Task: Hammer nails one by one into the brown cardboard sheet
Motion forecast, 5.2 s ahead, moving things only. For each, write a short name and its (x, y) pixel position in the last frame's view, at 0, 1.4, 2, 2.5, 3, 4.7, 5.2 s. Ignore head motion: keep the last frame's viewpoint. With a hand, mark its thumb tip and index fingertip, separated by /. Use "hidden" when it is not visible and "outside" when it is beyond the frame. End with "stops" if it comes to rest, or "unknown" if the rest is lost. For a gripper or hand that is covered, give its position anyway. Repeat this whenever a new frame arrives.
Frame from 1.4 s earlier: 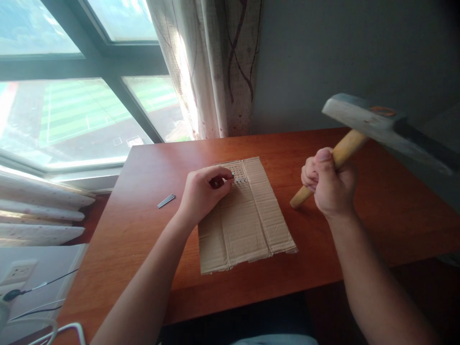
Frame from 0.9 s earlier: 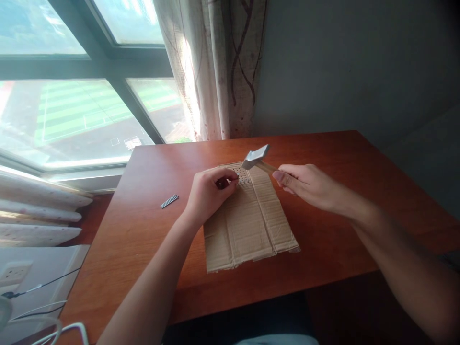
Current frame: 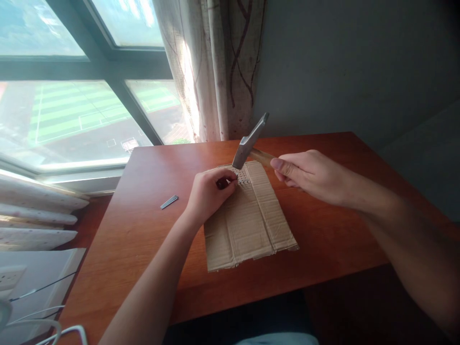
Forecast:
hammer with wooden handle: (262, 157) (256, 166) (259, 164) (254, 170) (252, 172) (356, 147) (352, 149)
left hand: (233, 183)/(236, 183) (234, 184)/(237, 184) (230, 186)/(232, 179) (233, 189)/(231, 181) (233, 189)/(231, 180) (280, 265)/(283, 250) unknown
right hand: (272, 167)/(289, 184) (265, 173)/(284, 191) (267, 171)/(288, 188) (260, 176)/(282, 193) (258, 177)/(278, 193) (327, 147)/(329, 172) (325, 149)/(326, 173)

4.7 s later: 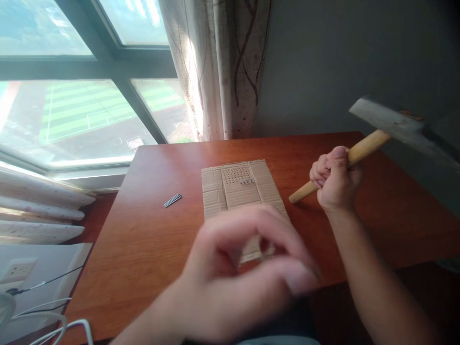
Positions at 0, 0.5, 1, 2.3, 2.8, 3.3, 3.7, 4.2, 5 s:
hammer with wooden handle: (367, 147) (364, 149) (362, 151) (366, 149) (367, 150) (368, 149) (368, 149) (366, 149) (268, 164)
metal nail: hidden hidden hidden (192, 194) (239, 177) stops
right hand: (337, 146)/(337, 172) (334, 149)/(334, 173) (338, 150)/(334, 175) (340, 150)/(337, 175) (335, 150)/(337, 175) (335, 149)/(338, 175) (335, 149)/(338, 175) (335, 149)/(337, 175) (270, 174)/(297, 185)

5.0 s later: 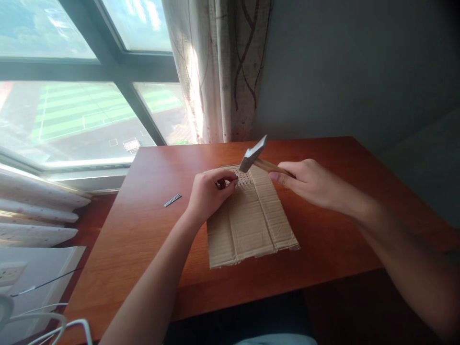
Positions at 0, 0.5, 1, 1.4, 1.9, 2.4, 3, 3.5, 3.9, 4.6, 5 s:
hammer with wooden handle: (266, 166) (263, 159) (256, 168) (262, 162) (257, 167) (254, 172) (251, 176) (275, 158) (338, 148) (352, 151) (351, 151)
left hand: (233, 183)/(235, 183) (233, 183)/(236, 183) (233, 184)/(237, 184) (234, 184)/(236, 184) (234, 186)/(237, 185) (233, 190)/(236, 177) (232, 191)/(234, 176) (233, 190)/(234, 176) (233, 190)/(235, 179) (188, 182)/(186, 178) (175, 201)/(174, 204)
right hand: (269, 175)/(293, 186) (262, 171)/(292, 183) (261, 176)/(287, 188) (263, 174)/(289, 186) (260, 178)/(286, 189) (258, 180)/(279, 192) (255, 183)/(274, 195) (270, 167)/(292, 180) (319, 147)/(317, 172) (328, 152)/(324, 179) (329, 152)/(325, 177)

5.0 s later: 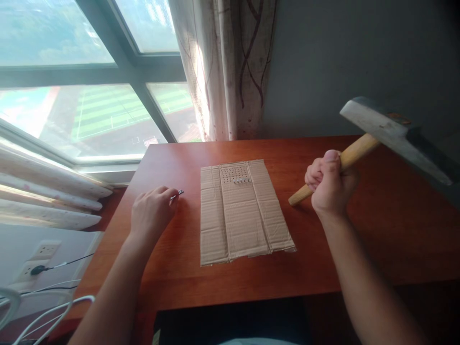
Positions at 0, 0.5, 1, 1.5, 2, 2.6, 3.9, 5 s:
hammer with wooden handle: (358, 149) (359, 150) (360, 151) (361, 151) (363, 153) (362, 152) (271, 162) (246, 160)
metal nail: hidden hidden (179, 190) (187, 185) (229, 176) (230, 180) stops
left hand: (177, 196)/(176, 199) (178, 195)/(177, 197) (179, 197)/(178, 199) (188, 185)/(184, 182) (228, 177)/(226, 176) (227, 180)/(227, 178) stops
right hand: (331, 151)/(328, 179) (331, 150)/(328, 179) (332, 151)/(329, 179) (331, 151)/(330, 178) (331, 151)/(331, 180) (331, 152)/(333, 181) (273, 170)/(287, 185) (254, 169)/(277, 189)

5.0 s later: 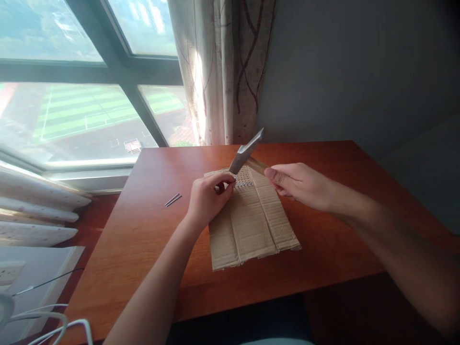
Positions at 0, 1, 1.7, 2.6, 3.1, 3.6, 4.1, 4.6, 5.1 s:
hammer with wooden handle: (255, 165) (256, 170) (251, 176) (263, 167) (334, 150) (346, 153) (351, 154) (354, 155) (355, 155)
metal nail: (172, 198) (172, 198) (172, 198) (172, 198) (172, 198) (172, 198) (172, 198) (177, 195) (193, 182)
left hand: (230, 185)/(233, 185) (230, 189)/(232, 182) (230, 190)/(231, 182) (231, 190)/(231, 183) (231, 191)/(230, 182) (207, 179)/(207, 173) (173, 196)/(173, 199) (174, 196)/(172, 202) (192, 184)/(190, 182)
right hand: (265, 173)/(283, 191) (265, 179)/(281, 196) (257, 183)/(276, 197) (266, 176)/(284, 190) (316, 149)/(313, 173) (321, 153)/(321, 177) (326, 153)/(325, 177) stops

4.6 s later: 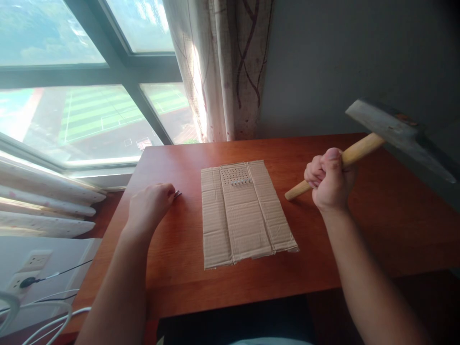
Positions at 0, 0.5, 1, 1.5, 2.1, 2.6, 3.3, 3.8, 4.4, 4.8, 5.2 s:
hammer with wooden handle: (362, 149) (362, 149) (364, 149) (355, 147) (358, 148) (359, 148) (359, 148) (359, 148) (345, 145) (264, 167) (248, 162)
metal nail: (176, 193) (188, 179) (226, 179) stops
left hand: (174, 193)/(173, 199) (188, 181)/(187, 179) (223, 181)/(222, 180) (224, 182)/(223, 181) (224, 183)/(224, 182) stops
right hand: (331, 147)/(331, 175) (330, 148)/(331, 175) (330, 148)/(332, 175) (324, 149)/(327, 175) (326, 149)/(328, 176) (326, 150)/(329, 175) (327, 149)/(328, 174) (328, 149)/(329, 175) (317, 148)/(321, 174) (268, 179)/(288, 189) (254, 176)/(280, 190)

